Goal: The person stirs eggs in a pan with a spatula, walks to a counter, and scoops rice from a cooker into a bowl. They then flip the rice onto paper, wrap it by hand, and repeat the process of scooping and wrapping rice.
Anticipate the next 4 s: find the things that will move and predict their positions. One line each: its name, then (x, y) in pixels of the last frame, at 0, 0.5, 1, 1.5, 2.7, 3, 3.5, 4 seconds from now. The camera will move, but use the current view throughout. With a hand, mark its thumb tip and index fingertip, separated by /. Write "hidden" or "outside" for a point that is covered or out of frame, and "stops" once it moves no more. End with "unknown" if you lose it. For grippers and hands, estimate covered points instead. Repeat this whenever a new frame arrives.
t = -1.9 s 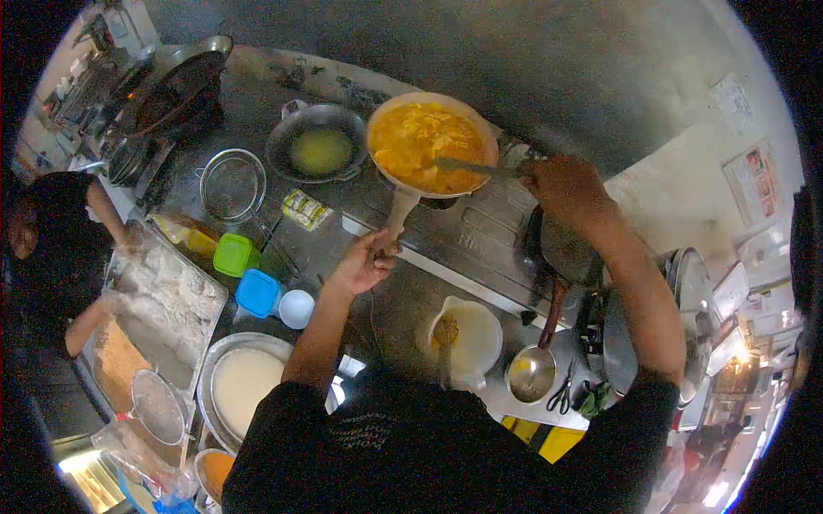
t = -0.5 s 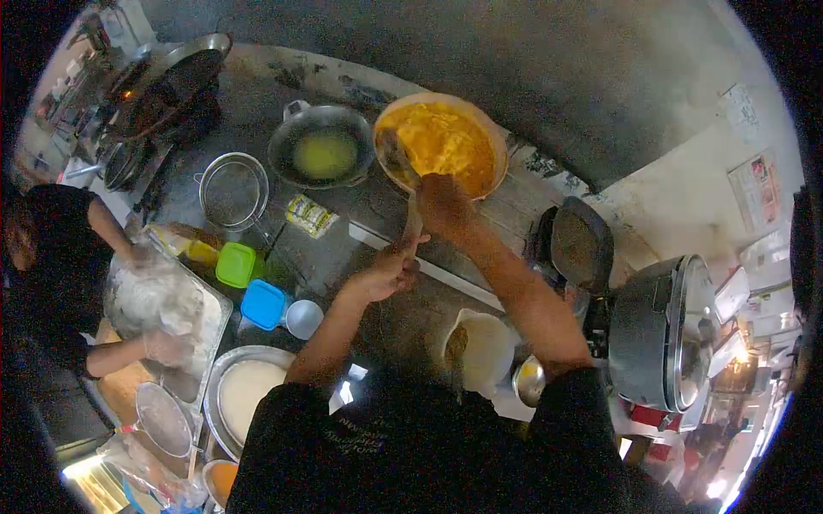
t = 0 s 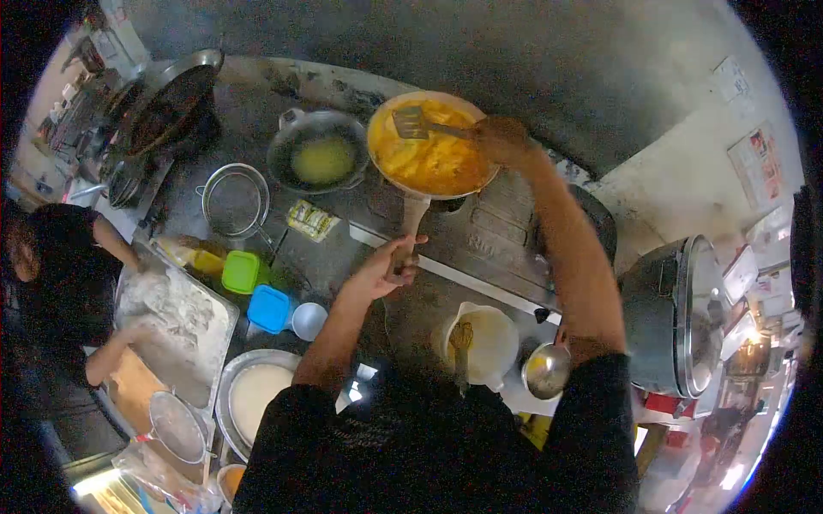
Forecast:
slotted spatula: (440, 128) (502, 175) (492, 123) (437, 94) (491, 186) (498, 173) (485, 173) (490, 129)
right hand: (474, 138)/(476, 137) (542, 181)/(542, 178) (519, 134)/(517, 127) (477, 68)/(477, 64) (525, 219)/(524, 202) (535, 180)/(537, 163) (506, 179)/(510, 180) (524, 148)/(505, 127)

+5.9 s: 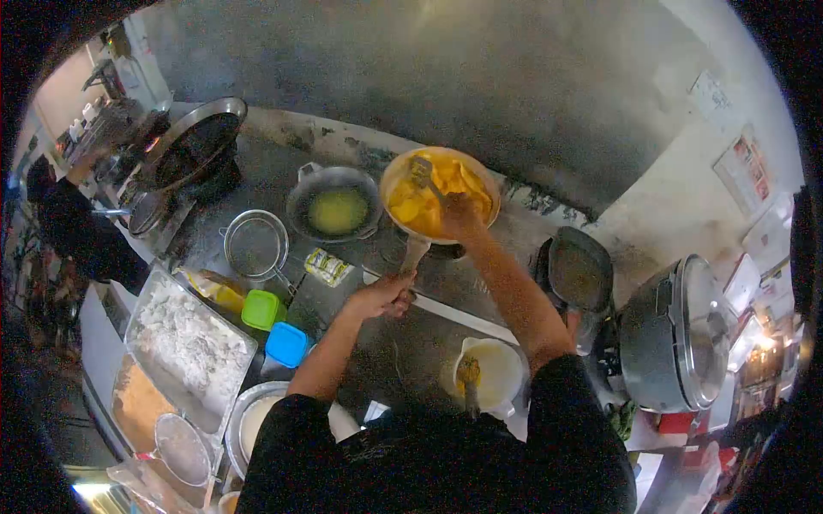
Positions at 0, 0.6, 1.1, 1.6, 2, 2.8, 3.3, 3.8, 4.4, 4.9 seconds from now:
beige frying pan with eggs: (437, 195) (421, 195) (414, 199) (413, 199) (430, 198) (431, 195) (434, 198) (432, 196) (429, 195) (425, 195)
slotted spatula: (433, 188) (467, 235) (470, 188) (453, 226) (496, 184) (453, 211) (448, 230) (433, 183) (465, 240) (487, 192)
right hand: (462, 192)/(456, 190) (506, 249)/(501, 241) (504, 193)/(500, 185) (482, 239)/(481, 232) (542, 189)/(537, 180) (482, 239)/(474, 221) (492, 246)/(493, 238) (440, 210)/(441, 204) (498, 261)/(500, 255) (524, 187)/(527, 182)

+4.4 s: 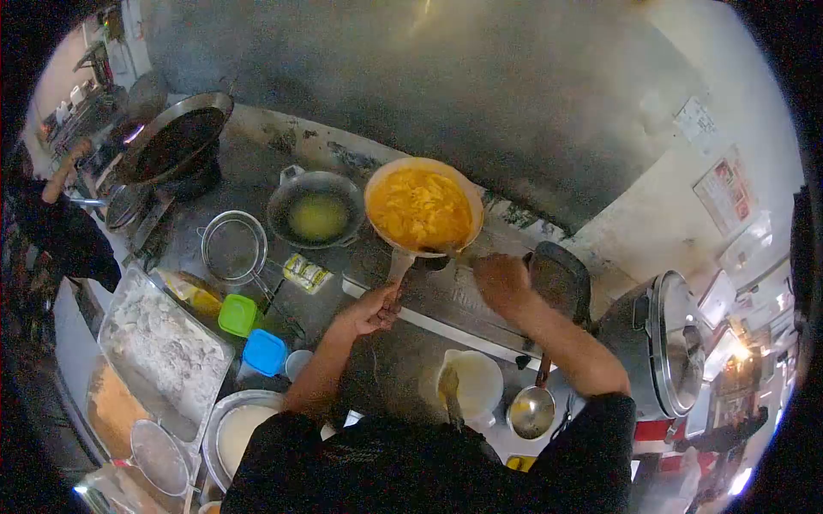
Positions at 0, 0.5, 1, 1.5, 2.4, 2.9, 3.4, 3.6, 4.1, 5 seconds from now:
beige frying pan with eggs: (423, 208) (418, 208) (415, 205) (445, 262) hidden hidden hidden hidden hidden hidden
slotted spatula: (453, 253) (477, 207) (471, 213) (501, 261) hidden hidden hidden hidden hidden hidden
left hand: (396, 284)/(396, 296) (393, 283)/(395, 295) (391, 282)/(396, 293) (327, 369)/(329, 356) unknown
right hand: (484, 275)/(485, 269) (513, 204)/(516, 199) (493, 242)/(488, 222) (577, 340)/(588, 296) unknown

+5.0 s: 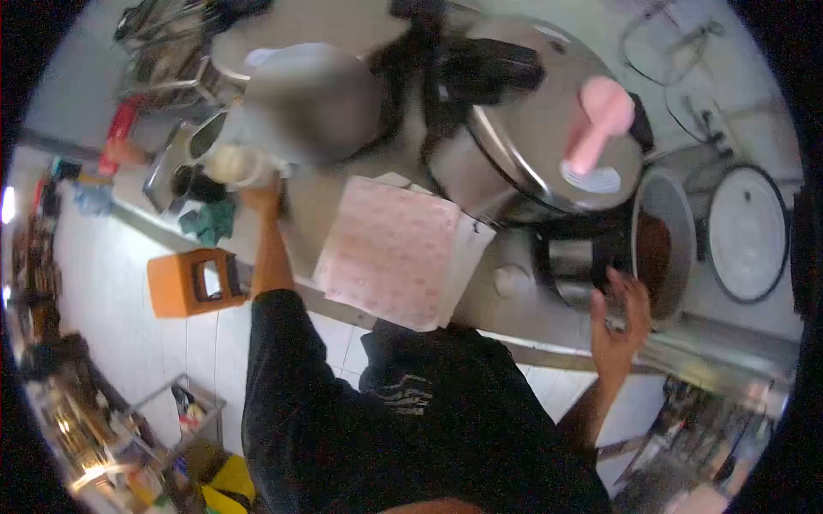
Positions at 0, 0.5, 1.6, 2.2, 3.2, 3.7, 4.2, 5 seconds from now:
small white bowl: (512, 279) (512, 279) (544, 288) (525, 474) outside (356, 464) (349, 352) (269, 205)
left hand: (277, 171)/(255, 168) (324, 234)/(297, 229) (549, 306)/(555, 274) (528, 497)/(532, 448) outside (350, 487)/(350, 434) (306, 357)/(366, 305) (237, 2)/outside
right hand: (597, 293)/(614, 275) (610, 303)/(619, 293) (663, 362)/(674, 365) (506, 510)/(564, 485) outside (356, 496)/(364, 478) (350, 373)/(406, 316) (573, 103)/(630, 129)

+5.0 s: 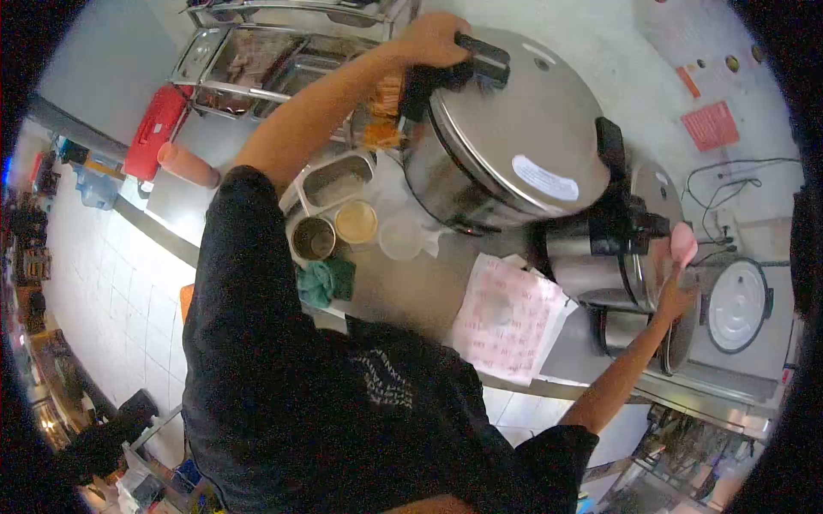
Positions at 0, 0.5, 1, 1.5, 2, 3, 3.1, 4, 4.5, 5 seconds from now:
white rice paddle: hidden hidden hidden hidden hidden (401, 127) (394, 116) (418, 121) (509, 282) (619, 354)
left hand: (464, 52)/(463, 37) (472, 49)/(469, 30) (489, 41)/(485, 31) (492, 42)/(487, 24) (324, 132)/(312, 133) (334, 108)/(328, 95) (327, 112)/(323, 100) (298, 142)/(288, 131) (365, 220)/(354, 218) (520, 343)/(528, 315)
right hand: (679, 263)/(696, 277) (401, 211)/(397, 202) (374, 143)/(377, 132) (391, 165)/(392, 164) (396, 172)/(398, 173) (394, 161)/(380, 146) (395, 157)/(382, 140) (422, 173)/(414, 143) (519, 332)/(518, 305) (628, 389)/(634, 367)

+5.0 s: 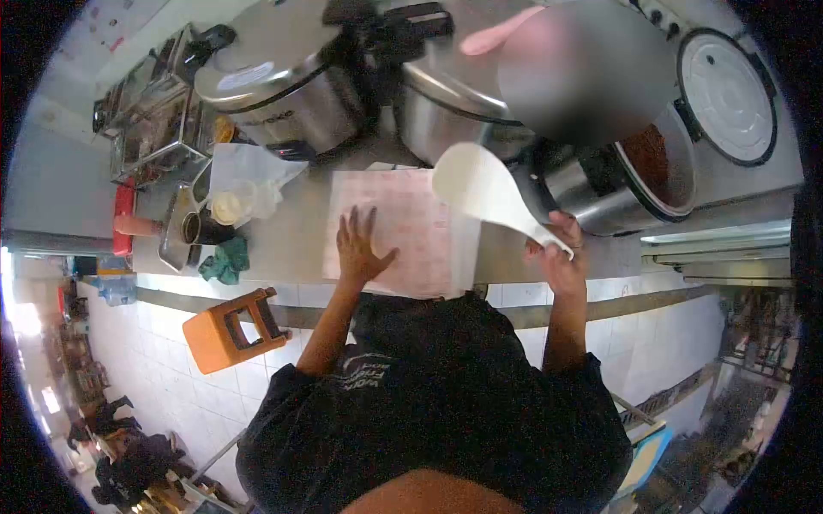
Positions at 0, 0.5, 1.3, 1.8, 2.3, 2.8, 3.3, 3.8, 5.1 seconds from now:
small white bowl: hidden (401, 225) (413, 236) (475, 247) (474, 223) (505, 246) (523, 220) (536, 206) (670, 134)
white rice paddle: (492, 195) (546, 256) (505, 221) (532, 222) (653, 122) (620, 131) (622, 146) (636, 175) (721, 131)
stack of pink printed wrapping paper: (401, 231) (401, 231) (438, 238) (480, 238) (474, 233) stops
left hand: (395, 247)/(373, 209) (417, 239)/(397, 213) (380, 235)/(367, 227) (489, 254)/(467, 219) (464, 226)/(461, 215) (493, 256)/(488, 236) (501, 217)/(503, 206) (513, 194)/(526, 180) (671, 108)/(687, 128)
right hand: (550, 248)/(549, 209) (580, 289)/(563, 269) (496, 251)/(507, 242) (550, 242)/(553, 236) (666, 127)/(667, 125) (629, 129)/(631, 127) (635, 146)/(635, 144) (649, 176)/(648, 172) (729, 160)/(727, 149)

